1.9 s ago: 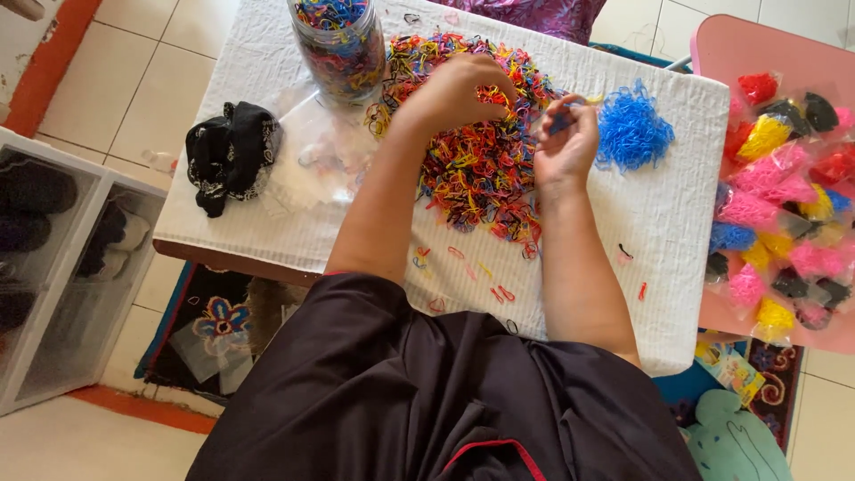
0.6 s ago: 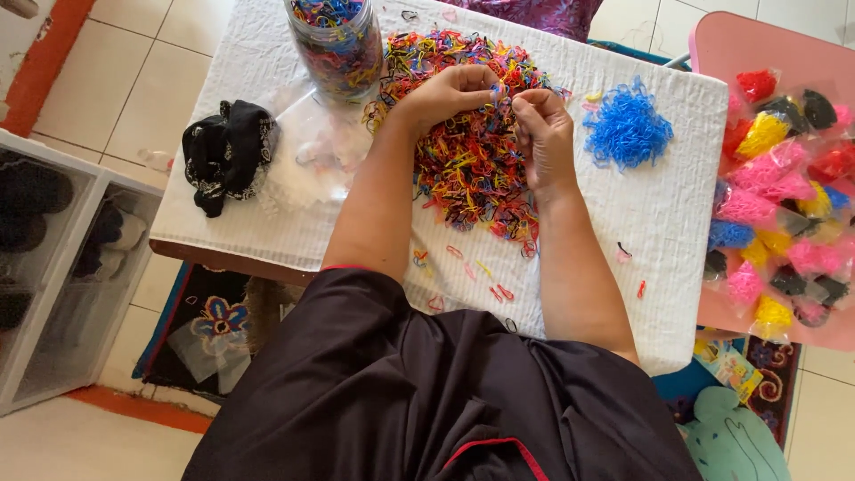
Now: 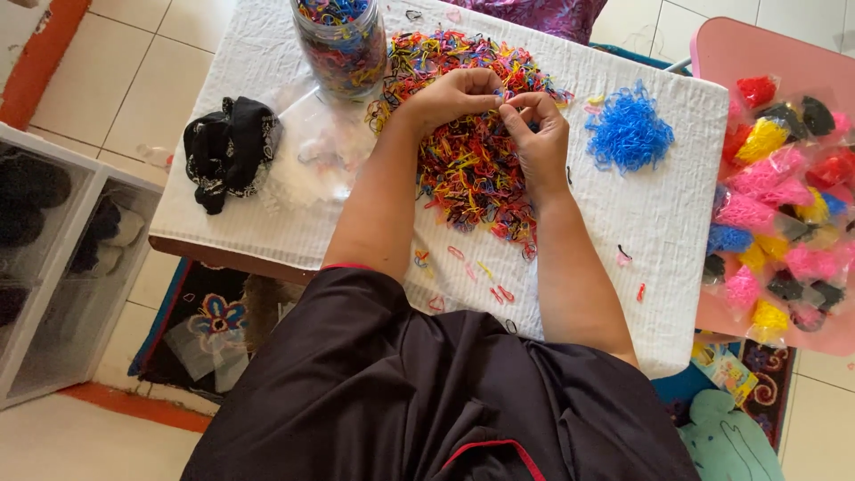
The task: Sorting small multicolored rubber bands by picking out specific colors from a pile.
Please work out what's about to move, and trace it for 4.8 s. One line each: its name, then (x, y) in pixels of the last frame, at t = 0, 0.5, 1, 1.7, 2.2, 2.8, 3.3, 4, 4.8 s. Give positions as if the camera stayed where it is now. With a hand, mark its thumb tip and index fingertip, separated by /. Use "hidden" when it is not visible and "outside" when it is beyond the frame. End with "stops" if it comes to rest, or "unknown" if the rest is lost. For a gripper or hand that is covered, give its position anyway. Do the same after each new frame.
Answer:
small bunch of blue rubber bands: hidden (535, 126) (540, 124) (548, 121) (542, 125) hidden hidden hidden (619, 108)
left hand: (504, 100)/(499, 100) (504, 94)/(503, 102) (507, 103)/(503, 109) (498, 78)/(508, 77) (496, 110)/(490, 105) (493, 96)/(491, 99) (515, 110)/(514, 102) (512, 97)/(503, 102) (470, 67)/(469, 75)
right hand: (503, 106)/(507, 108) (531, 101)/(545, 102) (513, 106)/(515, 103) (555, 88)/(545, 111) (549, 88)/(541, 115) (514, 102)/(515, 105) (533, 92)/(526, 91) (513, 97)/(513, 94) (623, 111)/(625, 92)

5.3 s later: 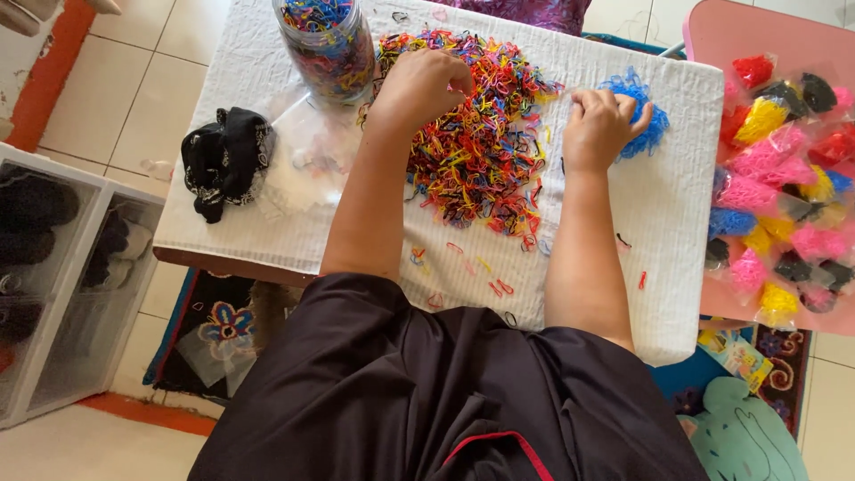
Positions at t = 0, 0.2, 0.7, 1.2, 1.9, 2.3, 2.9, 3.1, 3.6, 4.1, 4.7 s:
left hand: (456, 90)/(466, 94) (452, 104)/(454, 108) (448, 129)/(441, 124) (461, 91)/(466, 84) (496, 88)/(486, 91) (491, 84)/(488, 86) (482, 120)/(472, 108) (471, 116)/(469, 114) (477, 104)/(476, 101) (456, 91)/(471, 82) (454, 97)/(456, 102)
right hand: (578, 101)/(569, 99) (583, 102)/(574, 101) (510, 103)/(508, 100) (497, 107)/(501, 106) (496, 106)/(494, 96) (495, 106)/(497, 84) (534, 102)/(533, 86) (535, 94)/(525, 89) (489, 106)/(492, 102) (501, 102)/(503, 104) (530, 98)/(542, 103)

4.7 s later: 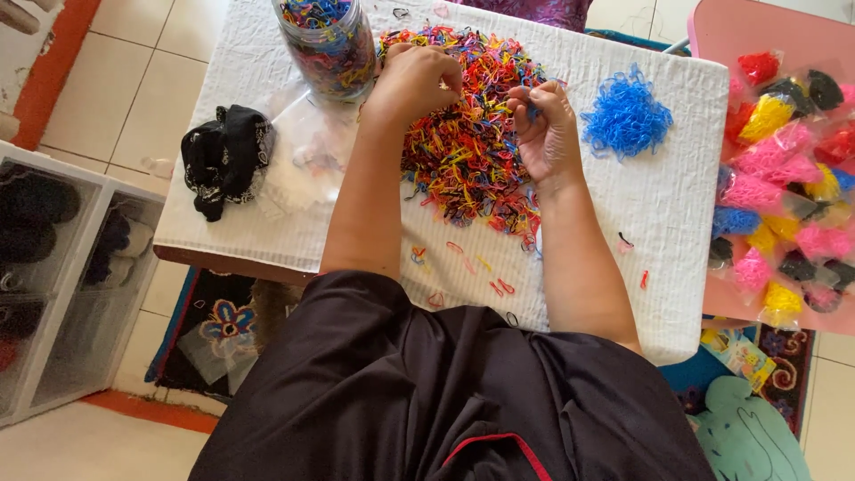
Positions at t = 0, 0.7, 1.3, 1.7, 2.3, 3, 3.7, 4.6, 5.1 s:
left hand: (454, 92)/(455, 97) (489, 95)/(482, 98) (502, 123)/(500, 117) (489, 120)/(485, 121) (487, 88)/(479, 94) (478, 79)/(472, 89) (499, 86)/(500, 82) (485, 95)/(480, 99) (468, 87)/(479, 83)
right hand: (531, 93)/(542, 98) (498, 99)/(500, 95) (561, 80)/(552, 89) (549, 74)/(536, 96) (491, 102)/(499, 105) (494, 102)/(499, 100) (505, 97)/(507, 95) (496, 103)/(503, 96) (520, 92)/(531, 89)

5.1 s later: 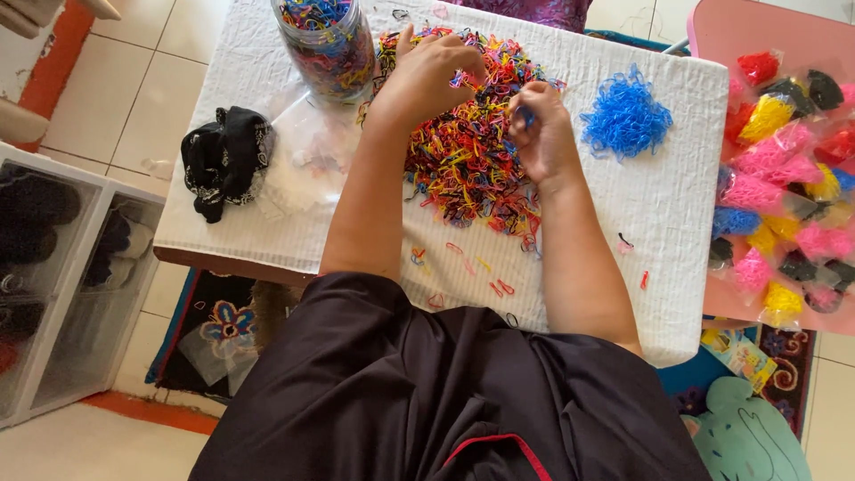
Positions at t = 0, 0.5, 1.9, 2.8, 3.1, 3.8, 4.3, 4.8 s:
small bunch of blue rubber bands: (526, 116) (534, 117) (546, 105) (548, 123) (531, 132) (590, 112) (627, 98) hidden
left hand: (468, 89)/(479, 85) (473, 123)/(472, 126) (484, 92)/(477, 98) (502, 99)/(500, 103) (488, 91)/(495, 87) (501, 94)/(507, 64) (480, 86)/(479, 93) (477, 88)/(476, 95)
right hand: (519, 94)/(530, 90) (540, 89)/(532, 90) (546, 93)/(551, 91) (548, 79)/(544, 93) (513, 91)/(512, 91) (528, 84)/(531, 88) (624, 87)/(625, 76) (538, 110)/(533, 112)

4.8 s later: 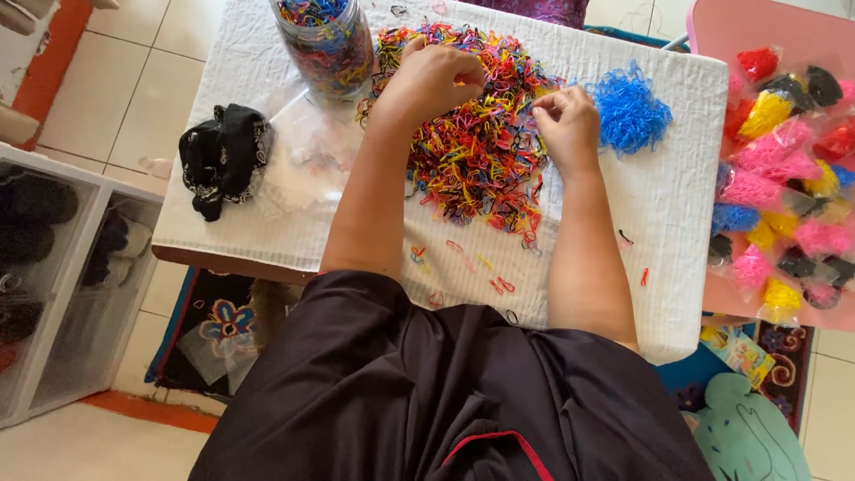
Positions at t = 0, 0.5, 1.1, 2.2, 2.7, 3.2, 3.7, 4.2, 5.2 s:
left hand: (476, 85)/(475, 92) (480, 88)/(476, 93) (481, 87)/(477, 89) (474, 77)/(453, 87) (458, 91)/(467, 94) (464, 89)/(467, 94) (484, 99)/(490, 95) (493, 100)/(491, 108) (504, 109)/(499, 108)
right hand: (537, 107)/(533, 109) (587, 91)/(582, 79) (535, 99)/(524, 87) (556, 97)/(557, 83) (525, 126)/(519, 123) (515, 124)/(523, 123) (511, 117)/(515, 118) (496, 114)/(500, 120) (534, 91)/(531, 94)

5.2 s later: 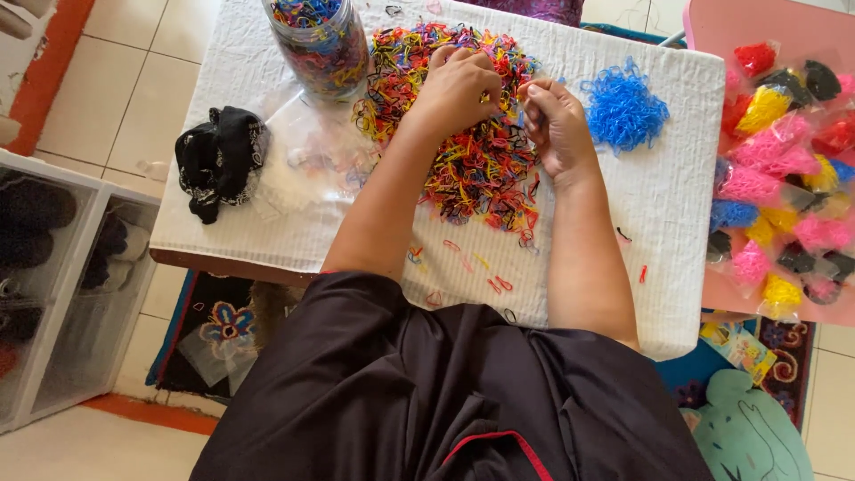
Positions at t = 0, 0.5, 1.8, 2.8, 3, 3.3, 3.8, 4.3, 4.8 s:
small bunch of blue rubber bands: (542, 122) hidden hidden hidden hidden hidden (545, 97) hidden hidden
left hand: (499, 108)/(494, 107) (484, 86)/(485, 91) (497, 92)/(495, 95) (488, 96)/(487, 100) (491, 97)/(487, 101) (492, 99)/(490, 99) (511, 117)/(503, 108) (494, 100)/(482, 101) (475, 98)/(485, 97)
right hand: (529, 89)/(525, 92) (499, 117)/(497, 112) (493, 105)/(490, 107) (495, 103)/(498, 98) (493, 101)/(496, 96) (493, 99)/(500, 104) (551, 95)/(558, 87) (517, 94)/(523, 94) (500, 97)/(504, 100)

